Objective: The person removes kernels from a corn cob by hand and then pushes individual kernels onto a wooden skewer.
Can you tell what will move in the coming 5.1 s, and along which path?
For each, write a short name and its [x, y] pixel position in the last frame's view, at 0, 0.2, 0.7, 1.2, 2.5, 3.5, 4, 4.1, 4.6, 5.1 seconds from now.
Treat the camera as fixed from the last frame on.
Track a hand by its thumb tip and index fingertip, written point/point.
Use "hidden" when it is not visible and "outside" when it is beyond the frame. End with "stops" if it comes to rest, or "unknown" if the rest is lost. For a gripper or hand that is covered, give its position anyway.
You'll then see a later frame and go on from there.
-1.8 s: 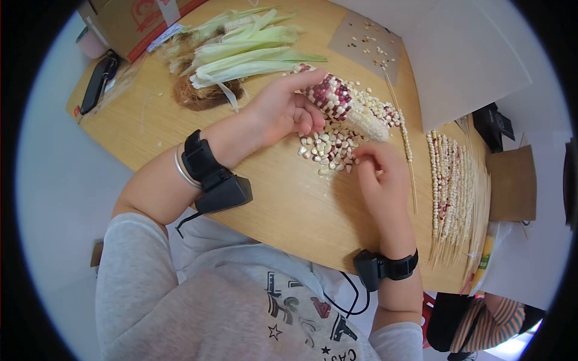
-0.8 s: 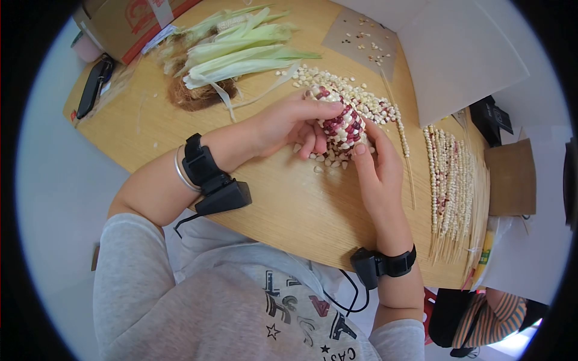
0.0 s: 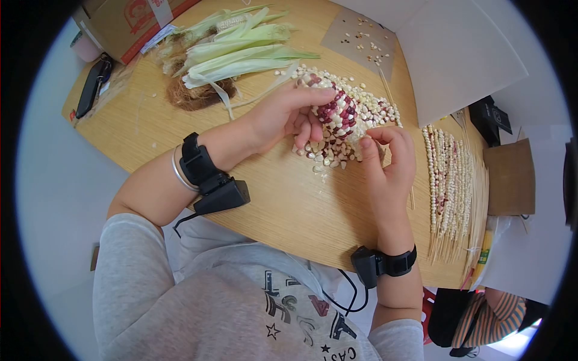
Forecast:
purple and white corn cob: [344, 120] [344, 121] [345, 127] [342, 126] [342, 125] [343, 127] [334, 100] [335, 101] [343, 124] [342, 123]
left hand: [332, 90]/[331, 114] [327, 94]/[332, 112] [345, 106]/[340, 123] [340, 97]/[336, 123] [335, 89]/[332, 119] [332, 96]/[334, 123] [304, 63]/[315, 91] [307, 64]/[317, 94] [331, 90]/[336, 125] [336, 101]/[336, 108]
right hand: [366, 140]/[372, 136] [365, 141]/[372, 132] [349, 149]/[361, 129] [353, 151]/[355, 132] [351, 148]/[363, 142] [355, 145]/[364, 141] [351, 149]/[362, 130] [355, 147]/[369, 123] [351, 145]/[362, 124] [362, 139]/[363, 121]

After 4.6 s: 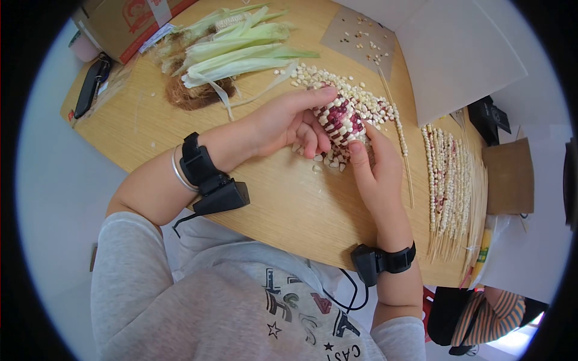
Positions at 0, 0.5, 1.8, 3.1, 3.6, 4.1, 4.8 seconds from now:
purple and white corn cob: [343, 124] [343, 122] [337, 104] [344, 119] [340, 105] [344, 122] [348, 123]
left hand: [332, 90]/[336, 125] [336, 100]/[336, 107] [315, 72]/[323, 96] [334, 89]/[333, 112] [316, 76]/[328, 104] [329, 93]/[337, 122] [332, 103]/[332, 120]
right hand: [351, 145]/[362, 123] [363, 138]/[363, 120] [352, 146]/[361, 142] [361, 143]/[369, 132] [360, 147]/[366, 136] [352, 143]/[366, 124] [365, 141]/[372, 136]

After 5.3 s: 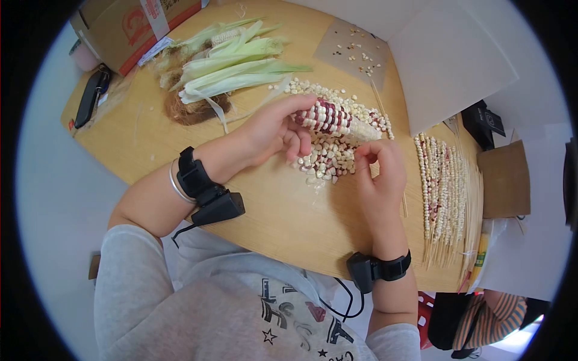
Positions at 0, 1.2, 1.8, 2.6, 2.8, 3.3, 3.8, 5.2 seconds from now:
purple and white corn cob: [336, 121] [338, 132] [332, 123] [335, 141] [335, 140] [334, 135] [328, 109] [331, 140]
left hand: [309, 92]/[323, 120] [314, 95]/[320, 134] [307, 88]/[316, 122] [320, 107]/[325, 135] [317, 105]/[323, 133] [317, 104]/[323, 132] [294, 83]/[312, 109] [318, 107]/[323, 132]
right hand: [360, 156]/[364, 153] [358, 152]/[364, 135] [357, 156]/[363, 143] [350, 158]/[353, 145] [351, 157]/[354, 143] [348, 156]/[357, 151] [355, 157]/[357, 151] [337, 161]/[350, 143]

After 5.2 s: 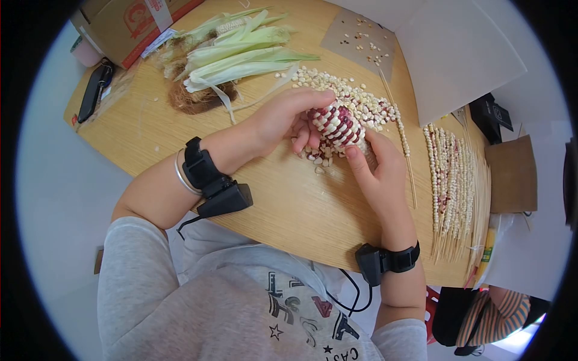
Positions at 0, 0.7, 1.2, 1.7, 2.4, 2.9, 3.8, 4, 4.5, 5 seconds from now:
purple and white corn cob: [341, 127] [343, 123] [341, 115] [344, 127] [344, 125] [342, 123] [340, 114] [342, 119] [347, 121] [343, 118]
left hand: [328, 93]/[333, 119] [322, 87]/[332, 117] [316, 82]/[329, 111] [327, 93]/[334, 119] [322, 88]/[332, 117] [322, 87]/[332, 116] [313, 79]/[329, 108] [319, 83]/[334, 114] [340, 108]/[332, 116] [332, 100]/[331, 112]
right hand: [347, 149]/[360, 131] [358, 141]/[369, 127] [361, 147]/[369, 143] [363, 140]/[365, 135] [363, 142]/[367, 128] [359, 149]/[367, 142] [356, 148]/[369, 128] [351, 146]/[369, 122] [363, 148]/[370, 128] [364, 141]/[374, 122]

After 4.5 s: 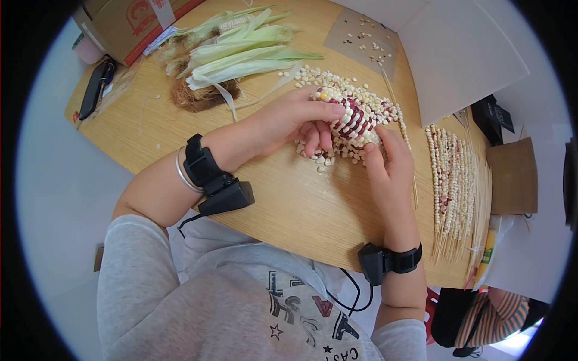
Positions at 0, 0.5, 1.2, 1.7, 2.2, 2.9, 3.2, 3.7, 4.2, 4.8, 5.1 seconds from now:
left hand: [343, 108]/[335, 116] [336, 99]/[335, 112] [334, 95]/[332, 115] [337, 98]/[331, 114] [336, 94]/[329, 114] [337, 90]/[330, 119] [340, 92]/[330, 117] [337, 91]/[328, 116] [336, 90]/[328, 114] [336, 90]/[329, 117] [328, 81]/[330, 111]
right hand: [366, 147]/[373, 128] [367, 141]/[377, 122] [364, 147]/[371, 142] [357, 143]/[366, 123] [363, 142]/[370, 130] [356, 145]/[371, 122] [358, 144]/[364, 125] [363, 146]/[368, 137] [352, 148]/[366, 126] [356, 150]/[365, 127] [362, 145]/[373, 127]

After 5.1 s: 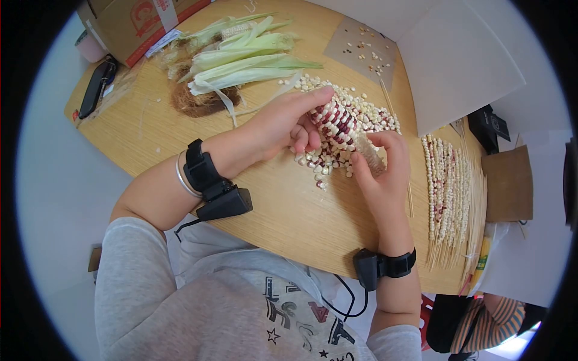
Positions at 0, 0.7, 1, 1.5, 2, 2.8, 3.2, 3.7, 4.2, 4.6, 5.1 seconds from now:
purple and white corn cob: [341, 129] [341, 120] [339, 100] [338, 100] [346, 129] [347, 135] [346, 134] [346, 136] [345, 133] [351, 136] [349, 136]
left hand: [328, 91]/[329, 120] [321, 89]/[325, 117] [307, 76]/[317, 101] [303, 76]/[314, 98] [326, 100]/[328, 124] [332, 108]/[331, 130] [331, 107]/[332, 128] [331, 110]/[328, 128] [328, 102]/[330, 121] [335, 113]/[338, 123] [343, 141]/[347, 121]
right hand: [359, 154]/[371, 137] [366, 152]/[373, 148] [361, 153]/[364, 145] [337, 174]/[329, 162] [365, 150]/[378, 128] [360, 154]/[364, 140] [362, 151]/[371, 148] [362, 158]/[368, 154] [359, 154]/[367, 140] [365, 153]/[369, 141] [371, 147]/[369, 143]

